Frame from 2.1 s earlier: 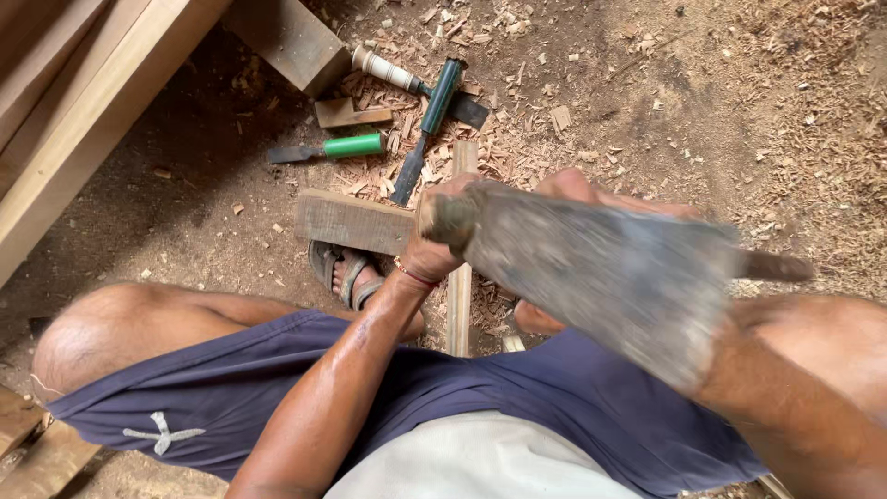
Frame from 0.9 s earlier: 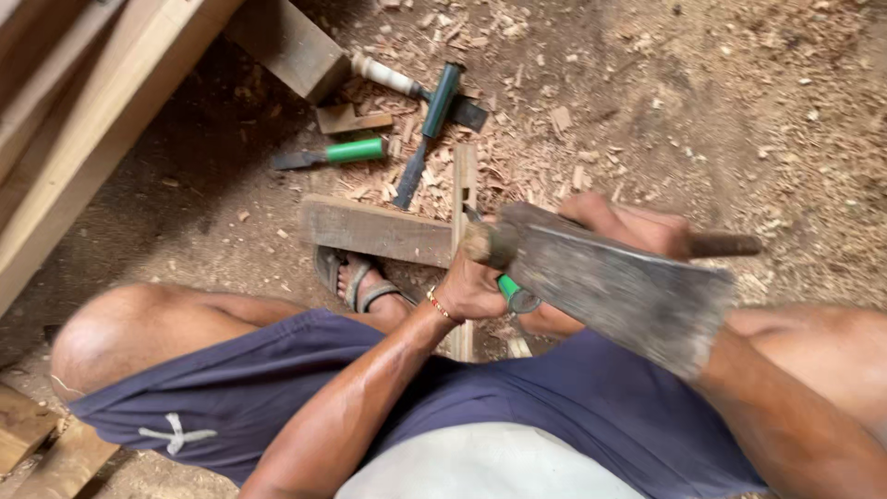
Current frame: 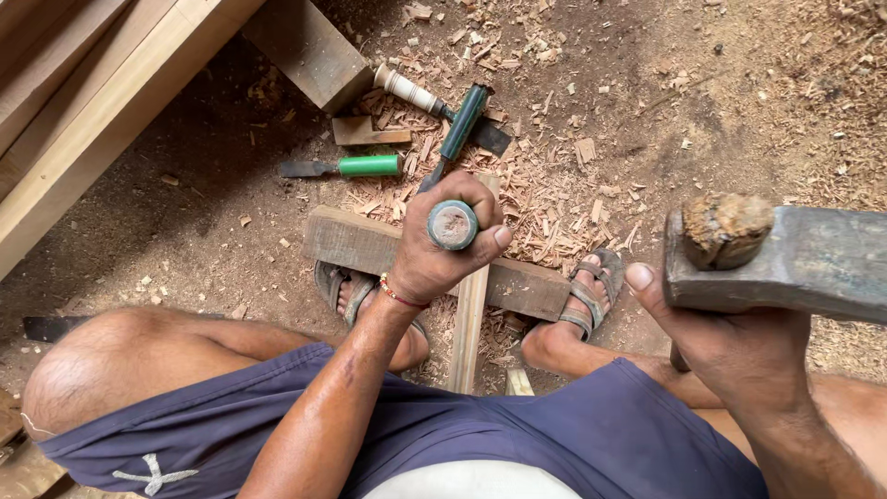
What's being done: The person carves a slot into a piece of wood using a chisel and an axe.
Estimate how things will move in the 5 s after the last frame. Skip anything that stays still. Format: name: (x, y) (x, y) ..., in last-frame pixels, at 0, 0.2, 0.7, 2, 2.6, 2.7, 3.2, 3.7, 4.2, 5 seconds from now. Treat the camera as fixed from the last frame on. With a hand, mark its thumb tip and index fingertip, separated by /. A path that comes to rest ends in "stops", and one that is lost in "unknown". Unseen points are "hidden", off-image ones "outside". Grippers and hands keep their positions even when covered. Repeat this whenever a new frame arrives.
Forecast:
axe (adze) with wooden handle: (755, 263) (752, 263) (695, 365) (793, 274) (786, 283) (777, 288) (645, 304) (681, 310) (644, 331) (635, 237)
narrow chisel with bright green handle: (452, 225) (462, 231) (506, 272) (482, 219) (513, 238) (514, 240) (524, 244) (516, 233) (483, 255) (469, 194)
left hand: (510, 235)/(484, 228) (511, 243)/(489, 234) (526, 293)/(526, 265) (540, 230)/(512, 219) (555, 251)/(532, 235) (557, 254)/(537, 234) (548, 281)/(559, 248) (521, 262)/(547, 232) (504, 267)/(515, 246) (529, 212)/(503, 200)
right hand: (633, 280)/(670, 264) (627, 280)/(664, 256) (546, 326)/(590, 279) (690, 257)/(720, 270) (662, 268)/(697, 262) (654, 276)/(702, 253) (583, 285)/(627, 270) (559, 273)/(600, 261) (557, 288)/(598, 283) (564, 238)/(572, 223)

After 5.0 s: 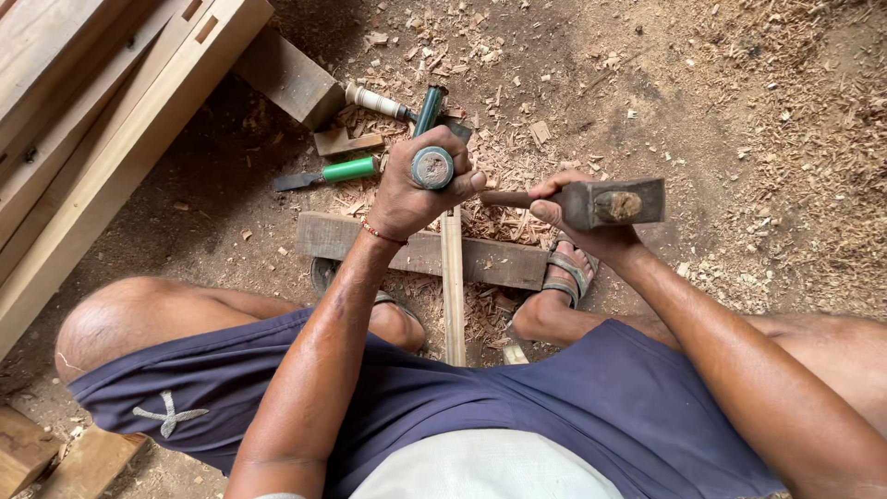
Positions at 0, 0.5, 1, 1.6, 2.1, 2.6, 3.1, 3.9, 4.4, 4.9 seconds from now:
axe (adze) with wooden handle: (596, 204) (609, 183) (604, 190) (633, 195) (572, 210) (525, 211) (625, 154) (628, 197) (513, 187) (540, 227)
narrow chisel with bright green handle: (432, 169) (460, 192) (423, 158) (466, 196) (460, 201) (455, 205) (404, 148) (448, 170) hidden hidden
left hand: (487, 180)/(463, 172) (504, 206)/(486, 191) (457, 173)/(435, 131) (479, 222)/(490, 207) (498, 216)/(512, 187) (481, 217)/(478, 212) (451, 166)/(429, 143) (480, 188)/(471, 162) (492, 180)/(486, 163) (494, 205)/(484, 175)
right hand: (532, 213)/(539, 201) (542, 201)/(546, 190) (535, 209)/(541, 192) (532, 224)/(541, 213) (539, 210)/(541, 203) (518, 201)/(538, 206) (542, 198)/(546, 167) (531, 178)/(540, 169) (510, 185)/(525, 181) (497, 200)/(506, 184)

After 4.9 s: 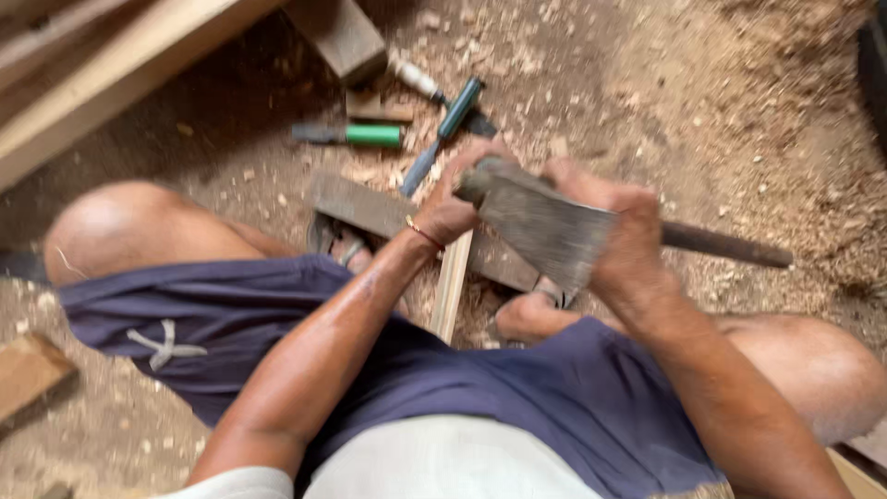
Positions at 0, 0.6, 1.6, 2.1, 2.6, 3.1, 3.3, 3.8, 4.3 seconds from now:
axe (adze) with wooden handle: (561, 225) (542, 220) (690, 140) (652, 173) (609, 191) (570, 203) (576, 181) (669, 190) (621, 198)
narrow chisel with bright green handle: hidden hidden (464, 179) (490, 194) hidden hidden hidden (470, 150) (470, 96)
left hand: (517, 204)/(514, 176) (515, 197)/(510, 166) (493, 184)/(494, 162) (514, 192)/(520, 169) (526, 187)/(517, 144) (527, 197)/(516, 158) (518, 187)/(515, 159) (510, 144)/(502, 128) (489, 154)/(485, 133)
right hand: (529, 194)/(542, 181) (521, 182)/(546, 183) (592, 181)/(604, 158) (562, 189)/(565, 168) (545, 173)/(545, 174) (545, 186)/(551, 181) (546, 181)/(553, 182) (569, 179)/(580, 176) (570, 185)/(578, 183)

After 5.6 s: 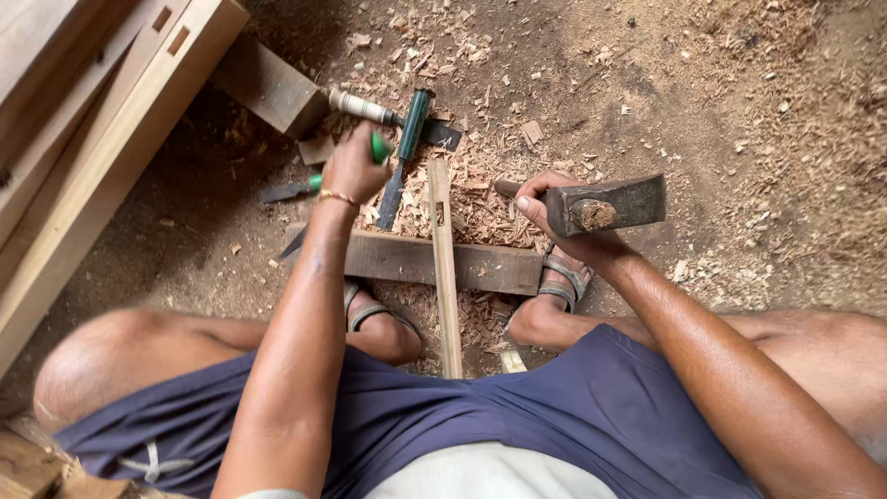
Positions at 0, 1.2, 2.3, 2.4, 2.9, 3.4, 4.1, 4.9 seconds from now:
axe (adze) with wooden handle: (593, 207) (596, 214) (721, 137) (688, 127) (658, 167) (579, 254) (514, 274) (671, 159)
narrow chisel with bright green handle: (353, 169) (340, 219) stops
chisel with dark green handle: (406, 150) (432, 114) (497, 184) (480, 181) (468, 204) (461, 218) (447, 255) (392, 183)
left hand: (382, 165)/(378, 143) (444, 146)/(430, 126) (525, 222)/(506, 186) (517, 229)/(500, 205) (502, 249)/(490, 226) (491, 252)/(484, 228) (497, 259)/(483, 251) (485, 212)/(461, 201)
right hand: (512, 198)/(516, 202) (518, 213)/(521, 214) (622, 158)/(640, 144) (606, 165)/(622, 153) (559, 223)/(557, 190) (522, 280)/(538, 214) (524, 260)/(512, 207) (581, 204)/(595, 177)

